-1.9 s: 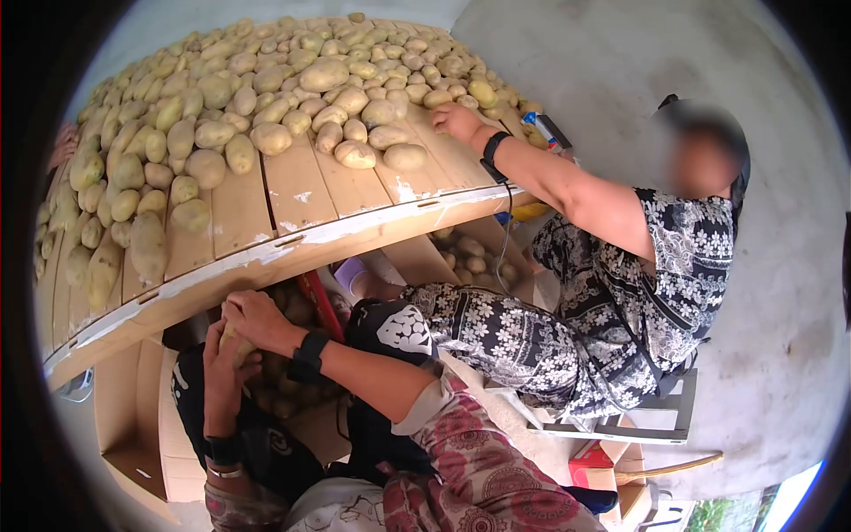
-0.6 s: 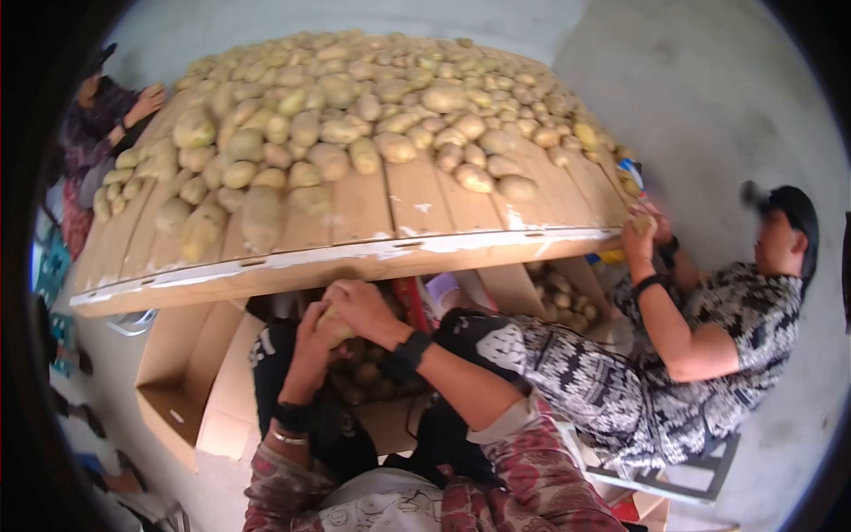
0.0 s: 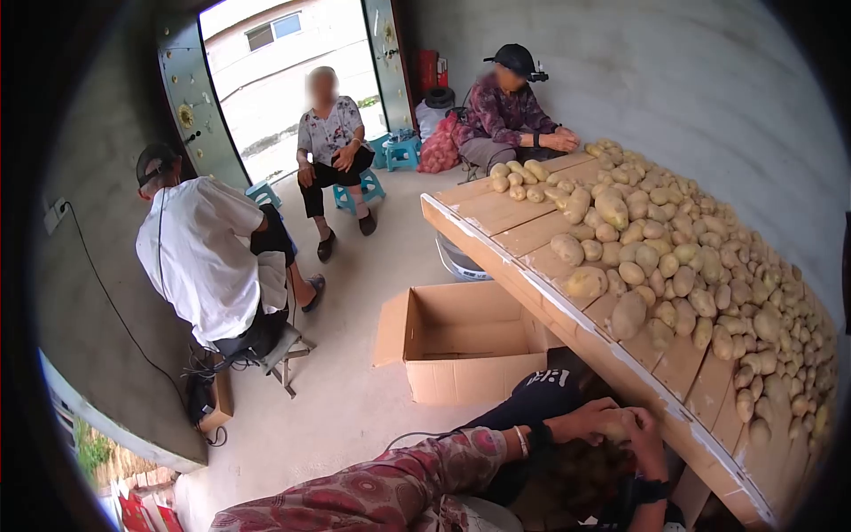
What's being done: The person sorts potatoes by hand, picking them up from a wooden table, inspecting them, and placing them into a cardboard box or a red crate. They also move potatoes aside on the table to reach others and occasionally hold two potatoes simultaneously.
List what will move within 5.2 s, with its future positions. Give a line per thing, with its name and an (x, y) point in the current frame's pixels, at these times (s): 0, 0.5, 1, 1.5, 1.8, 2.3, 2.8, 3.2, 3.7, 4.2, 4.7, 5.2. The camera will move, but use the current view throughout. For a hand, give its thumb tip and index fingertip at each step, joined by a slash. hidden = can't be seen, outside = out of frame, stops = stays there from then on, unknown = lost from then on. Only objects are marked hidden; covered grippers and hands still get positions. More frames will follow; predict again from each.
oblong yellow potato: (621, 426) (654, 431) (626, 452) (619, 453) (620, 454) (612, 457) (612, 457) (612, 457) (612, 457) hidden hidden hidden
oval tan potato: (702, 301) (702, 301) (702, 301) (702, 301) (702, 301) (702, 301) (702, 301) (702, 301) (700, 297) (677, 289) (682, 288) (681, 308)
large brown potato: (682, 316) (682, 316) (682, 316) (682, 316) (682, 316) (682, 316) (682, 316) (682, 316) (682, 316) (680, 324) (677, 334) (674, 344)
left hand: (612, 425)/(622, 418) (662, 412)/(667, 418) (612, 391)/(620, 371) (586, 361)/(597, 341) (597, 356)/(610, 341) (604, 350)/(616, 341) (622, 343)/(629, 338) (636, 339)/(639, 333) (626, 335)/(627, 296) (626, 339)/(637, 298) (633, 338)/(654, 309) (638, 358)/(662, 333)
right hand: (623, 419)/(621, 418) (675, 419)/(670, 413) (630, 450)/(637, 437) (628, 445)/(636, 440) (625, 448)/(635, 442) (647, 438)/(646, 444) (675, 427)/(670, 428) (667, 396)/(658, 402) (689, 298)/(702, 290) (676, 281)/(689, 287) (687, 314)/(706, 318) (672, 314)/(691, 320)

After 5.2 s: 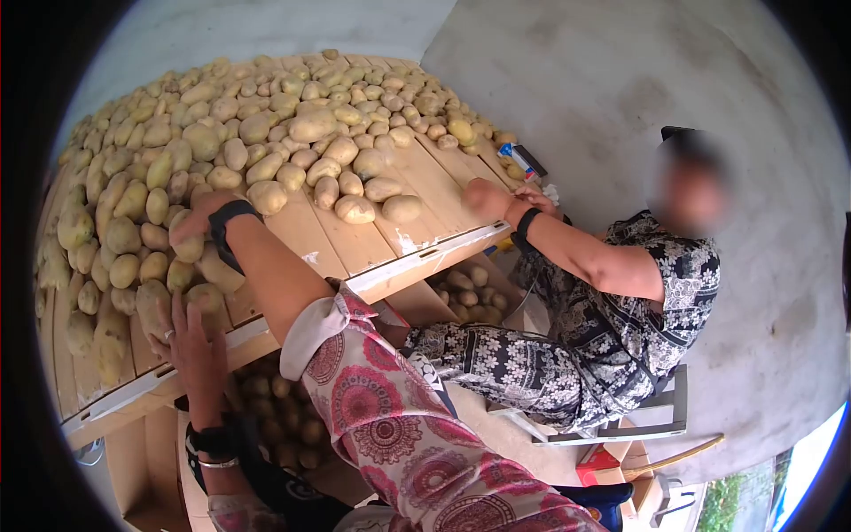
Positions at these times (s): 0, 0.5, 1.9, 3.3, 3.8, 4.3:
oval tan potato: (187, 239) (198, 251) (260, 262) stops
large brown potato: (221, 270) (226, 288) (234, 292) stops
yellow-green potato: hidden hidden hidden (140, 176) (155, 164) (188, 211)
left hand: (208, 340)/(195, 292) (217, 331)/(202, 284) (257, 323)/(241, 280) (165, 350)/(158, 344) (183, 342)/(177, 332) (192, 345)/(178, 327)
right hand: (181, 265)/(210, 231) (182, 250)/(208, 235) (259, 284)/(275, 248) (146, 208)/(164, 171) (145, 194)/(164, 168) (159, 214)/(169, 198)

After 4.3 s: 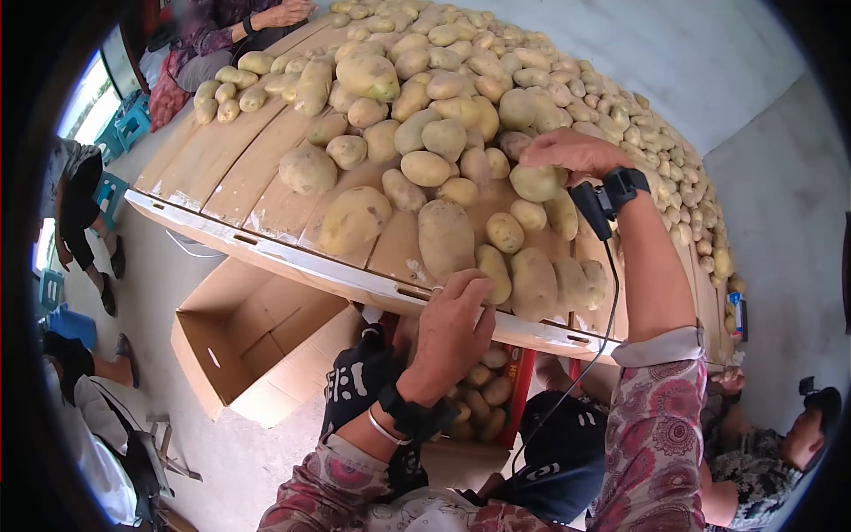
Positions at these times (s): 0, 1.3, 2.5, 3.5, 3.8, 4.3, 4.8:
greenish oblong potato: (593, 283) (593, 283) (591, 287) (589, 310) (579, 346) (506, 411) (502, 385)
yellow-green potato: (537, 180) (578, 247) stops
left hand: (484, 308)/(487, 285) (489, 312)/(497, 289) (492, 375)/(493, 378) (521, 438)/(525, 428) (504, 385)/(520, 375) (521, 430)/(529, 442) (506, 419)/(522, 382)
right hand: (524, 163)/(525, 151) (637, 323)/(625, 325) (591, 325)/(614, 290) (596, 333)/(614, 307) (613, 351)/(588, 336) (549, 376)/(525, 392) (517, 394)/(508, 367)

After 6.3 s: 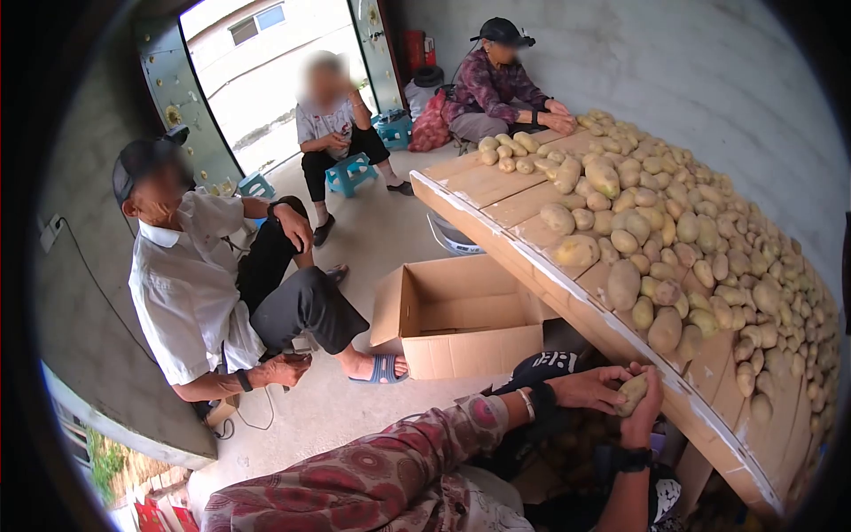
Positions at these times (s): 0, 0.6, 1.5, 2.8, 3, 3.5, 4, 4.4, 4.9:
greenish oblong potato: (632, 394) (633, 394) (631, 395) (634, 395) (634, 393) (635, 394) (638, 390) (693, 413) (610, 424)
right hand: (653, 369)/(644, 370) (653, 369)/(644, 370) (651, 371)/(645, 369) (653, 369)/(648, 368) (653, 369)/(648, 368) (656, 370)/(650, 369) (641, 391)/(644, 377) (720, 402)/(710, 399) (616, 419)/(617, 424)

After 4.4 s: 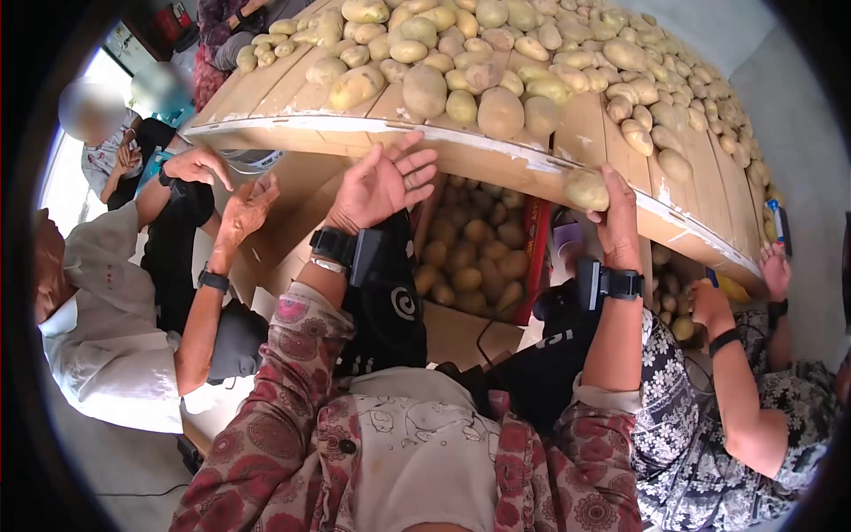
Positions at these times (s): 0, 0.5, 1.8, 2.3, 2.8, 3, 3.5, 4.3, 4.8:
oval tan potato: (541, 116) (541, 116) (554, 122) (603, 167) (453, 206) (461, 181) (457, 182) (460, 182) (473, 182)
greenish oblong potato: (586, 190) (499, 241) hidden hidden hidden hidden hidden hidden hidden
left hand: (374, 140)/(423, 134) (371, 145)/(421, 137) (385, 149)/(438, 144) (416, 158)/(458, 157) (441, 177)/(471, 205) (399, 146)/(440, 146) (395, 143)/(449, 149) (430, 166)/(463, 165) (440, 167)/(472, 157)
right hand: (616, 166)/(600, 167) (502, 232)/(509, 236) (558, 126)/(562, 108) (633, 150)/(624, 146) (443, 192)/(445, 173) (476, 174)/(475, 160) (460, 180)/(468, 162) (470, 170)/(464, 159) (499, 163)/(467, 163)

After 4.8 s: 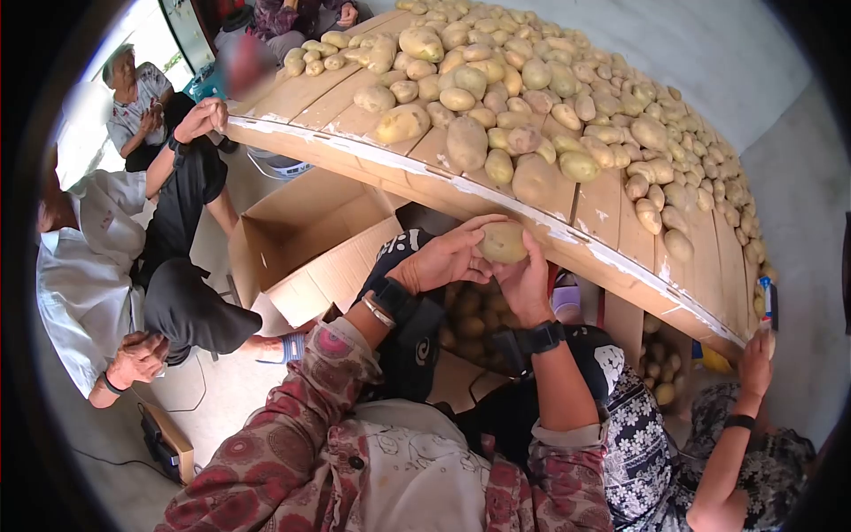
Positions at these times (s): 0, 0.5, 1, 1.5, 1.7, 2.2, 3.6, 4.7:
oval tan potato: (503, 242) (490, 231) (494, 266) (468, 322) hidden hidden hidden hidden
large brown potato: (533, 180) (533, 180) (533, 180) (533, 180) (533, 180) (533, 180) (561, 204) (489, 265)
left hand: (480, 225)/(506, 219) (463, 209)/(495, 230) (481, 236)/(491, 277) (416, 191)/(456, 197) (413, 193)/(450, 197) (419, 199)/(453, 199) (473, 218)/(498, 223) (481, 263)/(493, 237)
right hand: (530, 229)/(501, 223) (522, 237)/(522, 213) (483, 279)/(494, 241) (465, 314)/(466, 307) (504, 289)/(505, 284) (522, 212)/(536, 203) (554, 215)/(580, 189) (504, 249)/(491, 241)

